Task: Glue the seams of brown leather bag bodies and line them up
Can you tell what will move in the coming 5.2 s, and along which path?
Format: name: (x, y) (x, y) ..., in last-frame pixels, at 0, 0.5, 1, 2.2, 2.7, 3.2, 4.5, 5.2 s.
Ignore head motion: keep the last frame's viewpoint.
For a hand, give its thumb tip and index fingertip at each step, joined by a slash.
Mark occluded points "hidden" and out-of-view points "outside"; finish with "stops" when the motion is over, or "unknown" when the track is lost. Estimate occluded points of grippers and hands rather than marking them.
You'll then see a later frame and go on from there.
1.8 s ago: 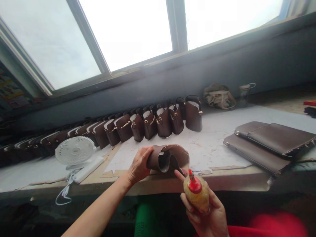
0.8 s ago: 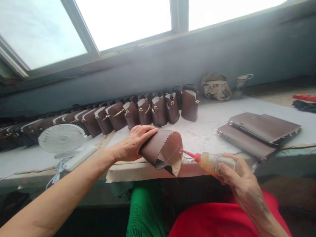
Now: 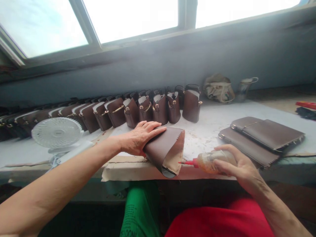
glue bottle with red nozzle: (215, 162) (215, 162) (214, 166) (214, 168) (216, 174) (216, 177) (213, 190) (211, 199)
brown leather bag body: (165, 151) (165, 153) (163, 155) (159, 160) (159, 160) (158, 161) (156, 165) (155, 166)
left hand: (147, 154)/(166, 128) (147, 155)/(166, 132) (145, 154)/(163, 136) (138, 157)/(157, 145) (134, 159)/(155, 146) (133, 162)/(153, 146) (135, 169)/(147, 156) (136, 171)/(143, 160)
right hand: (213, 158)/(214, 152) (212, 157)/(213, 151) (213, 164)/(215, 156) (213, 167)/(215, 159) (214, 172)/(215, 162) (215, 176)/(216, 166) (211, 191)/(214, 180) (211, 201)/(214, 189)

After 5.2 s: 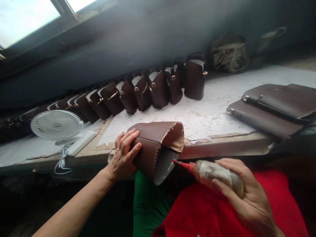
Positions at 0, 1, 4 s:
glue bottle with red nozzle: (217, 177) (217, 184) hidden
brown leather bag body: (156, 149) (155, 151) (223, 76)
left hand: (137, 155)/(139, 145) (141, 158)/(139, 154) (207, 76)/(208, 73)
right hand: (216, 179)/(220, 168) (215, 187)/(219, 173) unknown

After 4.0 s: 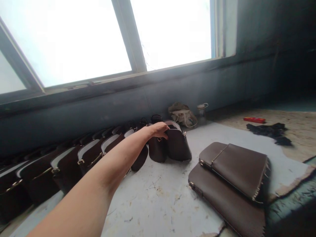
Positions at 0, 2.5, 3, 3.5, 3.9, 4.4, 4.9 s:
brown leather bag body: (177, 144) hidden (170, 144) stops
brown leather bag body: (235, 167) (187, 149) outside outside outside outside outside
left hand: (167, 138)/(167, 135) (162, 157)/(160, 151) outside/(104, 227) outside outside outside/(64, 226) outside/(111, 210)

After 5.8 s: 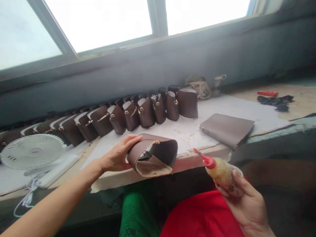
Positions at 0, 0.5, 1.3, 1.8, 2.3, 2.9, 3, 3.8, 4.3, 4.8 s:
glue bottle with red nozzle: (223, 175) (208, 173) (216, 171) (222, 173) (214, 182) (203, 171) (202, 170) (206, 165) (204, 162) (199, 163)
brown leather bag body: (153, 155) (157, 153) (157, 149) (158, 144) (153, 153) (154, 156) (154, 156) (148, 157) (152, 156) (152, 156)
left hand: (136, 162)/(143, 138) (143, 164)/(154, 137) (145, 156)/(153, 134) (145, 147)/(157, 134) (138, 160)/(147, 139) (137, 163)/(150, 145) (137, 162)/(150, 145) (133, 160)/(143, 135) (134, 163)/(148, 133) (135, 163)/(149, 134)
right hand: (230, 170)/(227, 167) (210, 169)/(215, 167) (222, 165)/(217, 167) (228, 170)/(219, 169) (217, 176)/(215, 173) (201, 172)/(204, 163) (200, 173)/(202, 162) (204, 166)/(207, 156) (202, 164)/(205, 154) (200, 167)/(200, 157)

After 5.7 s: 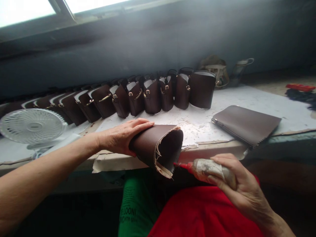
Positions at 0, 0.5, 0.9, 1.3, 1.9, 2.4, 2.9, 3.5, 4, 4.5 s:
glue bottle with red nozzle: (212, 172) (216, 166) (214, 157) (213, 155) (216, 160) (213, 184) (216, 181) (214, 188) (212, 192) (209, 185)
brown leather bag body: (157, 148) (157, 146) (160, 146) (159, 146) (160, 148) (155, 155) (154, 157) (153, 161) (152, 166) (150, 167)
left hand: (137, 153)/(155, 124) (137, 153)/(155, 122) (138, 152)/(159, 121) (138, 152)/(159, 121) (138, 153)/(158, 122) (134, 161)/(151, 139) (132, 163)/(147, 142) (128, 164)/(143, 154) (130, 172)/(137, 168) (130, 174)/(133, 174)
right hand: (214, 173)/(215, 162) (214, 166)/(217, 155) (211, 156)/(212, 146) (210, 155)/(211, 145) (212, 160)/(214, 151) (213, 182)/(215, 172) (213, 183)/(217, 172) (214, 187)/(217, 177) (212, 189)/(214, 180) (211, 186)/(213, 178)

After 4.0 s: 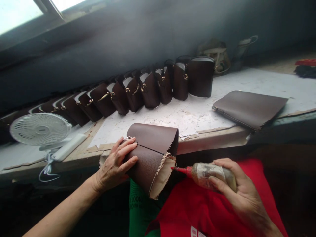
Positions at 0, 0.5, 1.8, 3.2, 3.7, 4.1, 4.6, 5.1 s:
glue bottle with red nozzle: (212, 176) (209, 171) (210, 192) (213, 188) (217, 204) (217, 198) (218, 206) (224, 204)
brown leather bag body: (152, 157) (151, 157) (149, 161) (147, 164) (146, 167) (145, 169) stops
left hand: (132, 164)/(136, 159) (133, 166)/(132, 164) (132, 170)/(134, 173) (130, 173)/(135, 168) (126, 174)/(126, 173) unknown
right hand: (212, 174)/(214, 166) (211, 172)/(213, 164) (210, 196)/(212, 183) (213, 191)/(215, 179) (214, 196)/(214, 183) (217, 197)/(217, 182) (214, 201)/(213, 184) (222, 203)/(221, 185)

